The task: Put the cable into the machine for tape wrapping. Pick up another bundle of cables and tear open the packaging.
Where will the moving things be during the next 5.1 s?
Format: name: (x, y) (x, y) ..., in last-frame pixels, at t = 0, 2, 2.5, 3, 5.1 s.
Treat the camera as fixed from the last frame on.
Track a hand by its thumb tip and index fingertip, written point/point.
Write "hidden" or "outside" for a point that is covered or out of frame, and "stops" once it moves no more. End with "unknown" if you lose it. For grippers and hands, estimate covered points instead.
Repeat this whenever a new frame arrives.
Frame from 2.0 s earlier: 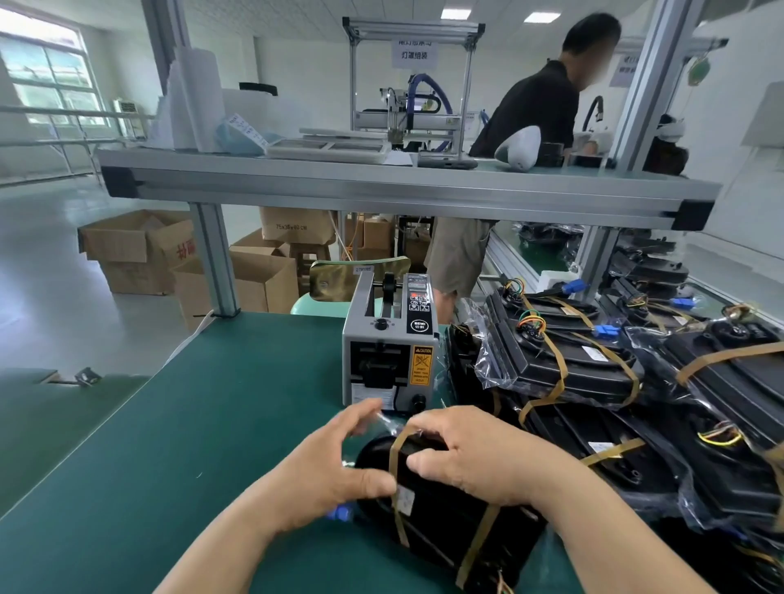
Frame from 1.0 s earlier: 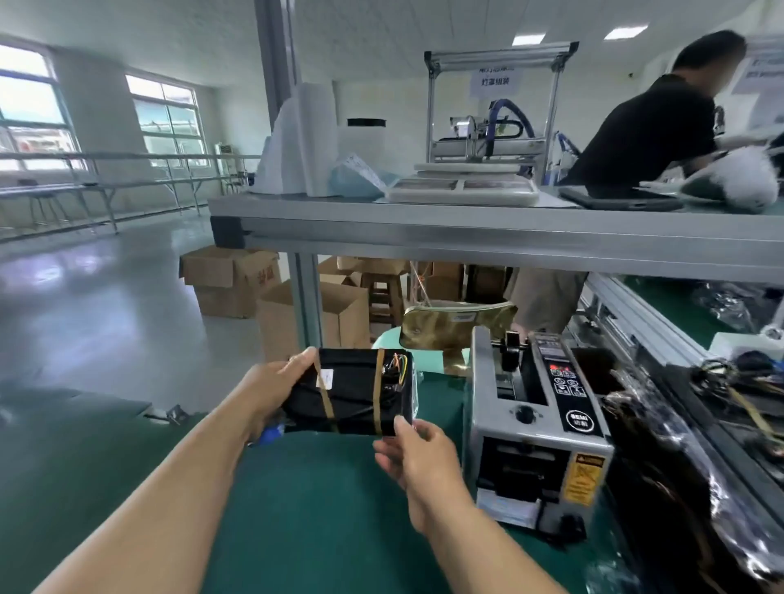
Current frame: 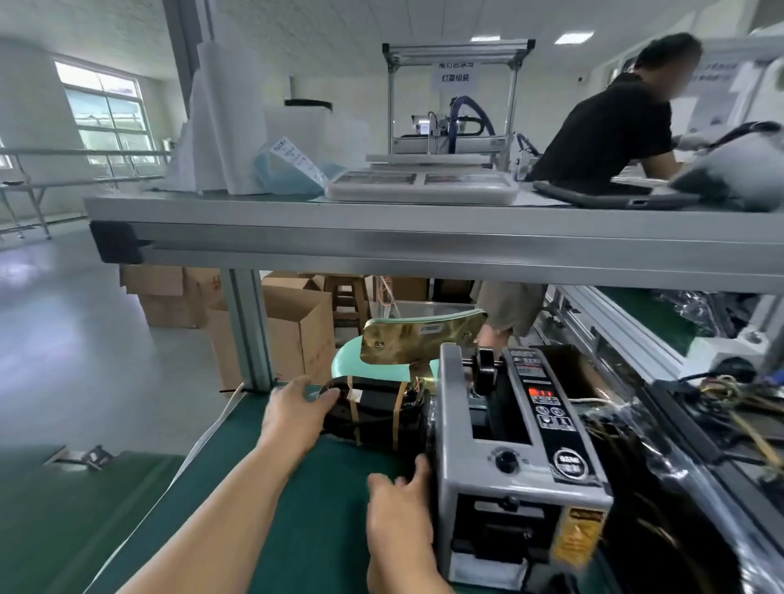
black bagged unit with strapped cable and blue connector: (375, 413) (481, 577) stops

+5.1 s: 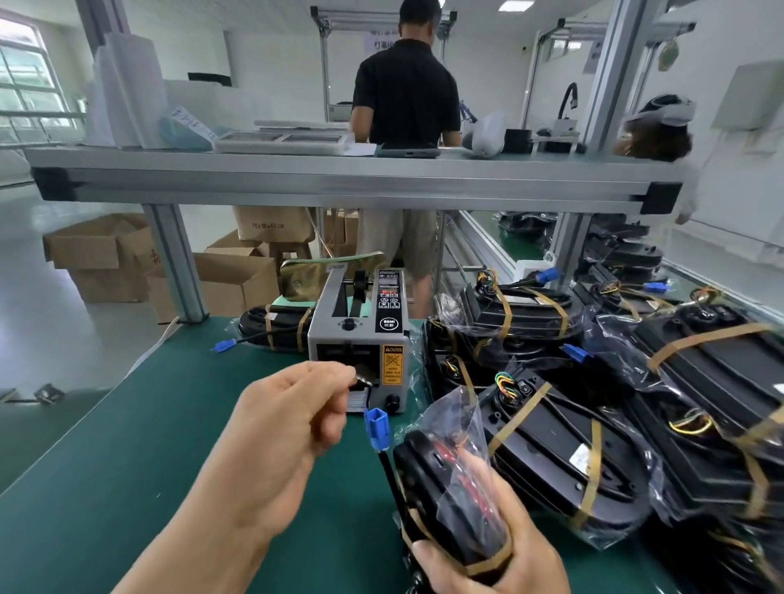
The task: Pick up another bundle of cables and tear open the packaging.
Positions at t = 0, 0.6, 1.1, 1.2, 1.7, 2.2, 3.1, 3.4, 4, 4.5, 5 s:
black bagged unit with strapped cable and blue connector: hidden (452, 512) (450, 513) (449, 515) (446, 517) (447, 516) (445, 517) (457, 511) (414, 519) (410, 520) (407, 502)

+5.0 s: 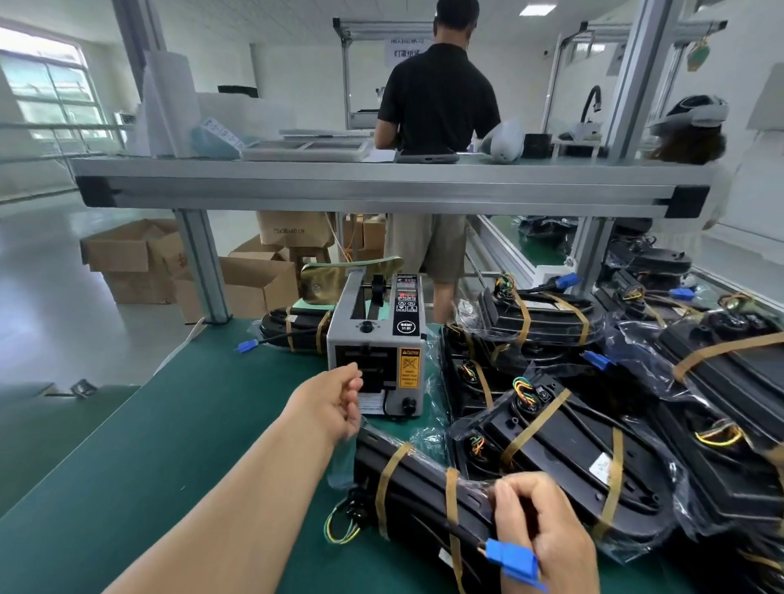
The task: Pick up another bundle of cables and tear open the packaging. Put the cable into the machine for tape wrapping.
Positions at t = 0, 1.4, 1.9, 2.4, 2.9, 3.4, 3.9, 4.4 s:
left hand: (360, 370)/(361, 378) (454, 488)/(457, 503) (447, 485)/(448, 504) (453, 490)/(416, 482) (435, 465)/(421, 474) (417, 467)/(425, 477) (417, 496)/(417, 491) (367, 372)/(371, 383)
right hand: (486, 490)/(487, 513) (476, 483)/(468, 510) (476, 484)/(467, 512) (474, 484)/(467, 515) (448, 479)/(465, 506) (433, 470)/(432, 454) (384, 428)/(396, 399) (391, 435)/(408, 421)

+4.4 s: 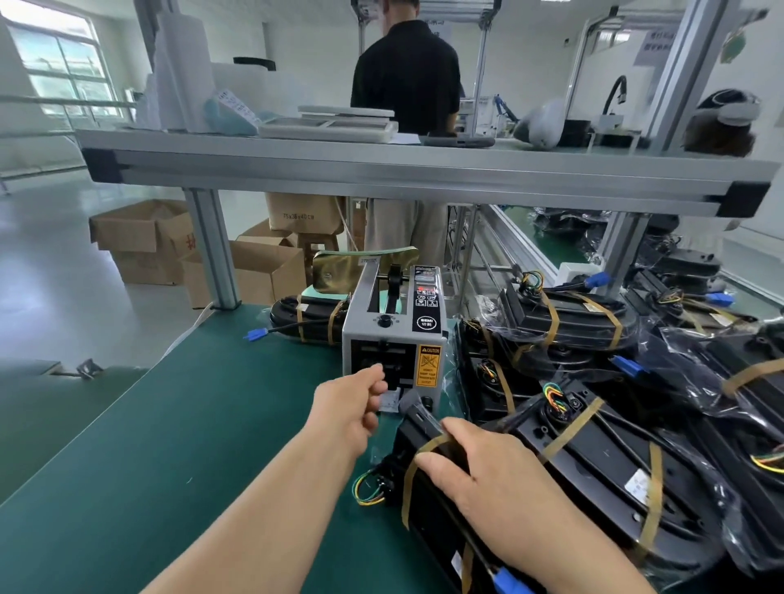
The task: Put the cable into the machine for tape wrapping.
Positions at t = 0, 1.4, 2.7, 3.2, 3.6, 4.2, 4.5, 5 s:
black bagged unit with strapped cable and blue connector: (453, 508) (447, 525) (446, 521) (447, 526) (454, 518) (441, 494) (461, 497) (474, 507)
left hand: (383, 368)/(387, 381) (408, 416)/(404, 434) (401, 401)/(400, 420) (410, 418)/(399, 418) (392, 412)/(401, 424) (414, 365)/(417, 367) (449, 440)/(459, 395) (473, 349)/(473, 356)
right hand: (414, 442)/(429, 426) (403, 455)/(426, 435) (404, 452)/(426, 450) (402, 456)/(419, 438) (356, 448)/(428, 436) (433, 447)/(420, 379) (469, 453)/(459, 383) (486, 498)/(452, 429)

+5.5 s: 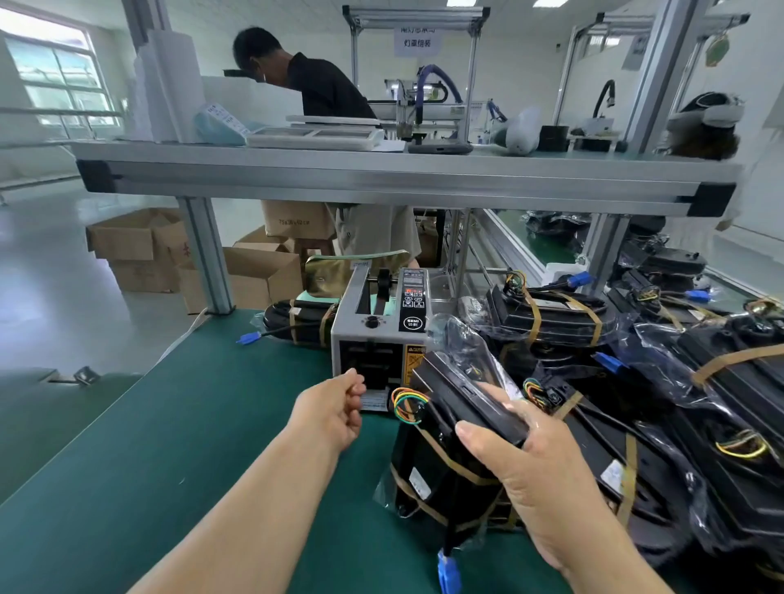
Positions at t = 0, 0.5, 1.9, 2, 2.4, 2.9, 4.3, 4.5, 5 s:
black bagged unit with strapped cable and blue connector: (451, 451) (439, 449) (413, 463) (412, 464) (411, 462) (414, 463) (420, 459) (414, 431) (403, 486)
left hand: (358, 373)/(363, 380) (371, 365)/(364, 368) (409, 393)/(403, 409) (408, 394)/(402, 411) (420, 403)/(378, 387) (422, 389)/(384, 390) (416, 464)/(418, 390) (407, 452)/(417, 373) (405, 515)/(433, 436)
right hand: (459, 434)/(457, 382) (441, 432)/(448, 381) (453, 394)/(392, 403) (452, 395)/(393, 406) (449, 393)/(398, 413) (453, 394)/(401, 418) (494, 440)/(468, 411) (494, 441)/(504, 378) (472, 463)/(445, 438)

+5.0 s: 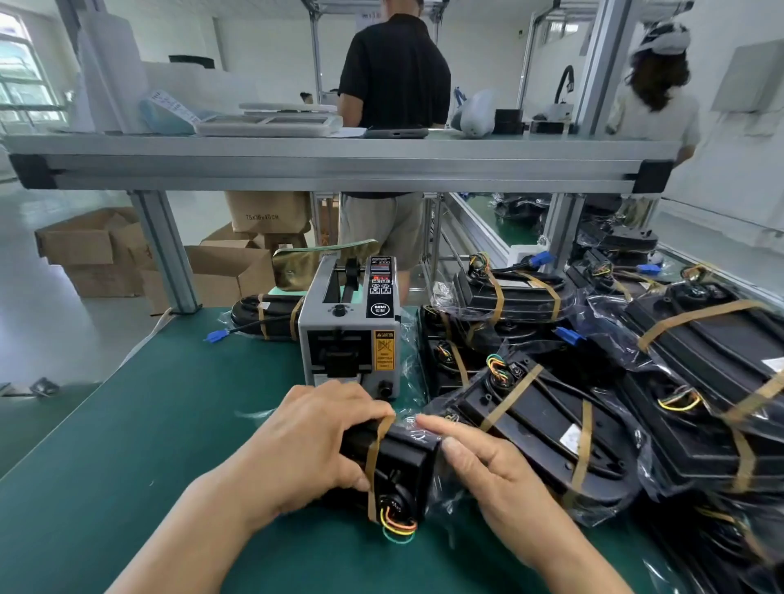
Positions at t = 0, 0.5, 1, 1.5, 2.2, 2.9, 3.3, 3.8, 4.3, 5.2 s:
black bagged unit with strapped cable and blue connector: (374, 465) (358, 465) (361, 462) (372, 467) (379, 490) (390, 492) (391, 491) (390, 492) (388, 496) (378, 492)
left hand: (376, 493)/(402, 416) (353, 383)/(353, 364) (334, 355)/(339, 362) (336, 351)/(337, 352) (412, 441)/(407, 460) (411, 457)/(397, 474) (412, 456)/(399, 474) (422, 451)/(401, 468) (429, 454)/(397, 438) (379, 450)/(376, 429)
right hand: (439, 438)/(413, 416) (446, 422)/(405, 426) (449, 429)/(410, 438) (457, 435)/(416, 443) (446, 443)/(410, 459) (446, 445)/(408, 459) (446, 444)/(409, 454) (443, 446)/(408, 458) (442, 447)/(407, 467) (388, 472)/(400, 462)

